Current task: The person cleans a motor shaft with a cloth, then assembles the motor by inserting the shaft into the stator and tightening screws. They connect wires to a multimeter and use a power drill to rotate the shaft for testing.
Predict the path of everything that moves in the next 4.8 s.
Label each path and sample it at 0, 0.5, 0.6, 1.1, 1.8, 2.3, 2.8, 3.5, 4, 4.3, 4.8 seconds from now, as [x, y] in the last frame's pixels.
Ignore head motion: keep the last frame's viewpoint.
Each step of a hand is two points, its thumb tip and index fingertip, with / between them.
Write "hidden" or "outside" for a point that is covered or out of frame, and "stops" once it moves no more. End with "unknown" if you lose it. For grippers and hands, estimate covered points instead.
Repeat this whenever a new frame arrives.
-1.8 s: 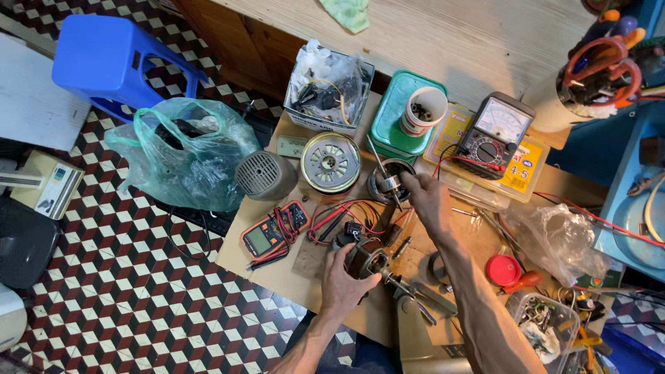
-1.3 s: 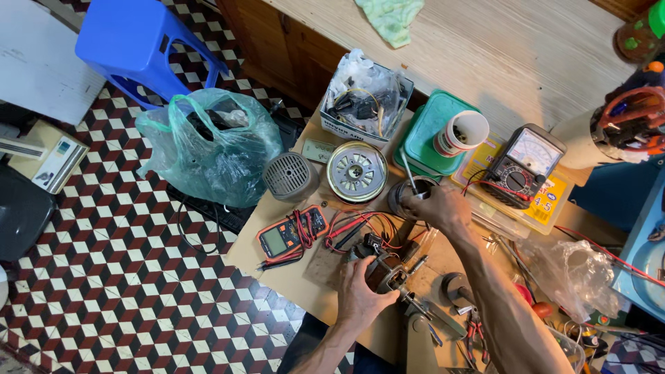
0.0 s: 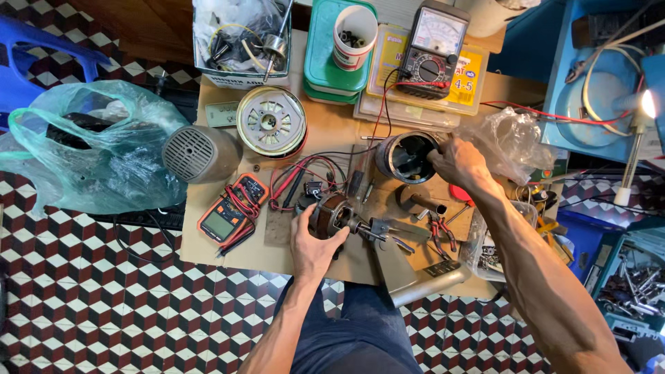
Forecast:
electric fan motor assembly: [332, 216] [358, 210] [367, 211] [360, 205] [373, 204] [376, 203] [381, 203] [365, 190] [377, 186] [378, 187] [403, 178]
dark open tin can: [408, 157] [422, 151] stops
grey flanged tube piece: [418, 201] [418, 201] [415, 192] [454, 203] [483, 274] [482, 273] [483, 271] [514, 278] stops
grey fan stand with control panel: [412, 268] [412, 268] [412, 268] [412, 268] [412, 268] [412, 268] [412, 268] [406, 247] [432, 242] [450, 250] [443, 253]
left hand: [345, 230]/[315, 205] [370, 229]/[342, 195] [377, 229]/[350, 195] [373, 219]/[344, 190] [382, 222]/[357, 186] [385, 221]/[360, 185] [386, 218]/[367, 183] [361, 191]/[350, 176] [374, 194]/[360, 176] [373, 196]/[358, 177] [399, 180]/[387, 164]
right hand: [430, 153]/[439, 159] [441, 210]/[448, 194] [424, 213]/[437, 196] [487, 211]/[485, 222] [499, 276]/[497, 290] [492, 276]/[489, 285] [475, 273]/[472, 280] [374, 258]/[397, 247] [395, 241]/[427, 227] [414, 234]/[442, 230] [401, 229]/[426, 229]

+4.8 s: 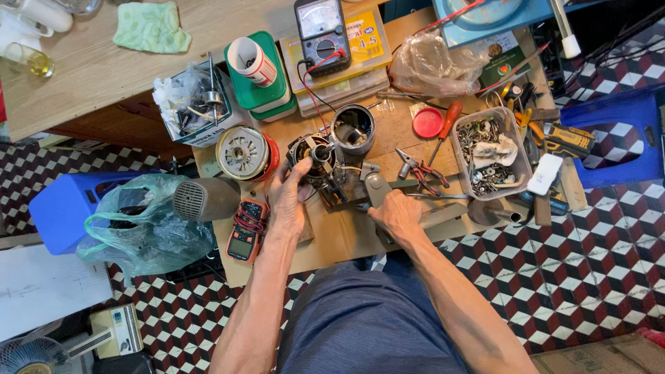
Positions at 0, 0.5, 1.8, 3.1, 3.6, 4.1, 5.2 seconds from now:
electric fan motor assembly: [315, 161] [321, 167] [358, 179] [316, 159] [320, 150] [331, 137] [330, 136]
grey fan stand with control panel: [403, 213] [391, 239] stops
left hand: [305, 163]/[300, 156] [318, 171]/[306, 167] [375, 211]/[368, 185] [288, 165]/[303, 163] [302, 147]/[307, 150] [334, 118]/[319, 126] [349, 127]/[311, 143]
right hand: [368, 209]/[396, 200] [332, 164]/[333, 158] [387, 150]/[372, 153] [334, 134]/[345, 157] [342, 134]/[351, 135] [353, 122]/[357, 128] [375, 130]/[374, 137]

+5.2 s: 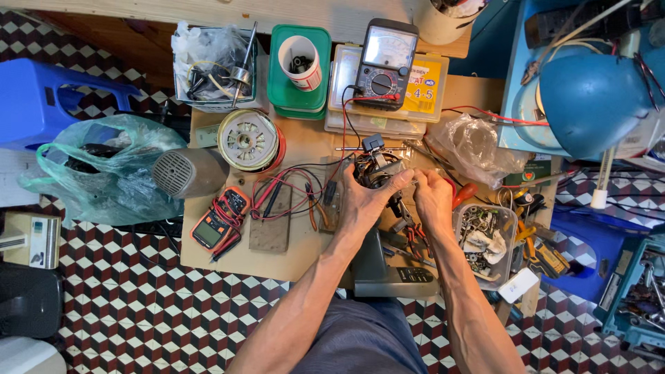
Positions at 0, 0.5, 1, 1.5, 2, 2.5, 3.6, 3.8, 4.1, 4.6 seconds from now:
long metal screws: hidden [428, 246] [412, 248] [395, 251] [377, 253] [446, 244] [423, 248] [427, 248] [427, 247] [416, 243]
left hand: [409, 180]/[353, 164] [322, 172]/[332, 170] [390, 273]/[393, 265] [387, 274]/[388, 261] [377, 249]/[380, 234] [433, 248]/[441, 241] [420, 239]/[422, 232] [424, 242]/[424, 236] [423, 241]/[423, 234] [409, 241]/[410, 233]
right hand: [419, 172]/[414, 176] [460, 218]/[432, 218] [442, 252]/[397, 233] [439, 264]/[398, 238] [388, 257]/[384, 246] [457, 249]/[452, 239] [507, 261]/[527, 249] [491, 247]/[501, 228] [486, 256]/[486, 240] [524, 214]/[553, 209]

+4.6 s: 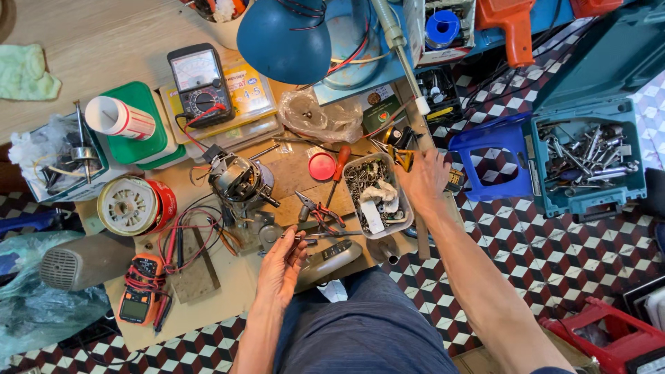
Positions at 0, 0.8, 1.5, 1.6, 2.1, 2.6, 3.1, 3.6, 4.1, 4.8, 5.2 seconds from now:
yellow and black cordless drill: [452, 179] [452, 179] [452, 179] [452, 179] [452, 179] [452, 179] [445, 184] [460, 193] [503, 242] [326, 295] [310, 294]
wooden-handled hammer: [422, 231] [422, 231] [414, 192] [419, 202] [426, 180] [375, 188] [381, 201] stops
yellow-handled pliers: [401, 158] [415, 161] [381, 201] stops
long metal screws: [299, 235] [298, 238] [303, 239] [305, 238] [307, 238] [307, 234] [304, 242] [300, 233] [298, 220] [210, 226] [200, 225]
left hand: [288, 235]/[294, 229] [286, 237]/[293, 231] [293, 234]/[299, 230] [292, 235]/[299, 230] [296, 238]/[303, 232] [297, 234]/[304, 229] [294, 239]/[304, 238] [298, 237]/[305, 231] [285, 220]/[297, 215] [192, 222]/[210, 222] [187, 219]/[204, 219]
right hand: [395, 170]/[416, 156] [416, 168]/[423, 164] [414, 206]/[420, 197] [449, 201]/[455, 197] [423, 196]/[431, 189] [382, 208]/[389, 195] [429, 202]/[434, 197] [441, 213]/[453, 206] [479, 259]/[478, 229] [303, 318]/[310, 292] [291, 320]/[301, 294]

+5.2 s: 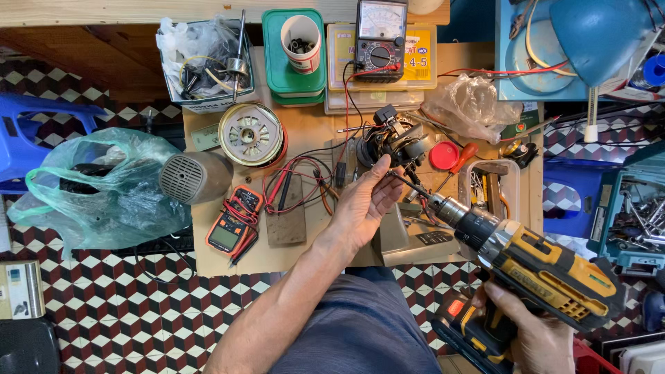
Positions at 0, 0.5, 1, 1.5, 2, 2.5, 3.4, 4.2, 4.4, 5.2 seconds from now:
yellow and black cordless drill: [540, 272] [519, 247] [477, 193] [454, 170] [465, 170] [472, 180] [493, 253] [540, 270] [544, 271] [555, 267]
long metal screws: [391, 171] [388, 163] [396, 148] hidden hidden hidden hidden hidden hidden hidden
left hand: [383, 162]/[389, 166] [381, 156]/[388, 161] [387, 149]/[397, 145] [382, 155]/[390, 146] [368, 153]/[371, 144] [349, 161]/[352, 164] [368, 167]/[360, 153] [408, 163]/[380, 125] [408, 164]/[380, 128] [409, 167]/[375, 134]
right hand: [494, 289]/[500, 267] [481, 275]/[480, 247] [461, 228]/[468, 205] [446, 207]/[452, 177] [453, 207]/[459, 181] [457, 219]/[456, 192] [464, 281]/[471, 252] [492, 294]/[506, 263] [496, 294]/[509, 261] [501, 292]/[516, 259]

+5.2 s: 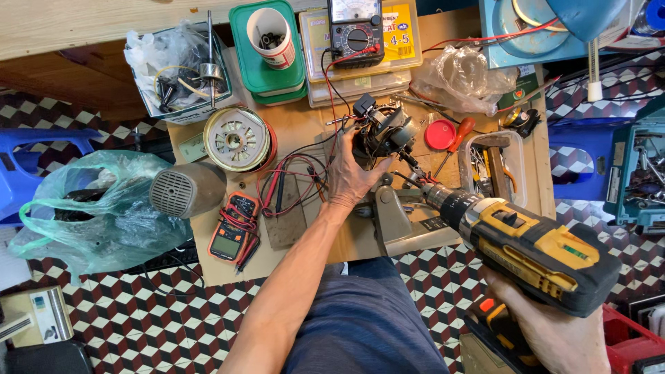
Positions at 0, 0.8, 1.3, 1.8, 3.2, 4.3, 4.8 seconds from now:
yellow and black cordless drill: [538, 252] [544, 229] [527, 226] [504, 227] [452, 122] [453, 84] [456, 88]
long metal screws: hidden hidden [365, 158] [371, 157] [380, 136] hidden hidden
left hand: [393, 160]/[357, 131] [381, 173]/[354, 143] [351, 155]/[368, 154] [359, 153]/[371, 155] [371, 138]/[383, 133] [388, 158]/[356, 130] [389, 156]/[359, 130]
right hand: [490, 280]/[503, 245] [492, 258]/[505, 223] [477, 259]/[491, 224] [455, 253]/[468, 213] [429, 170]/[433, 138] [443, 142]/[438, 117] [445, 142]/[440, 110]

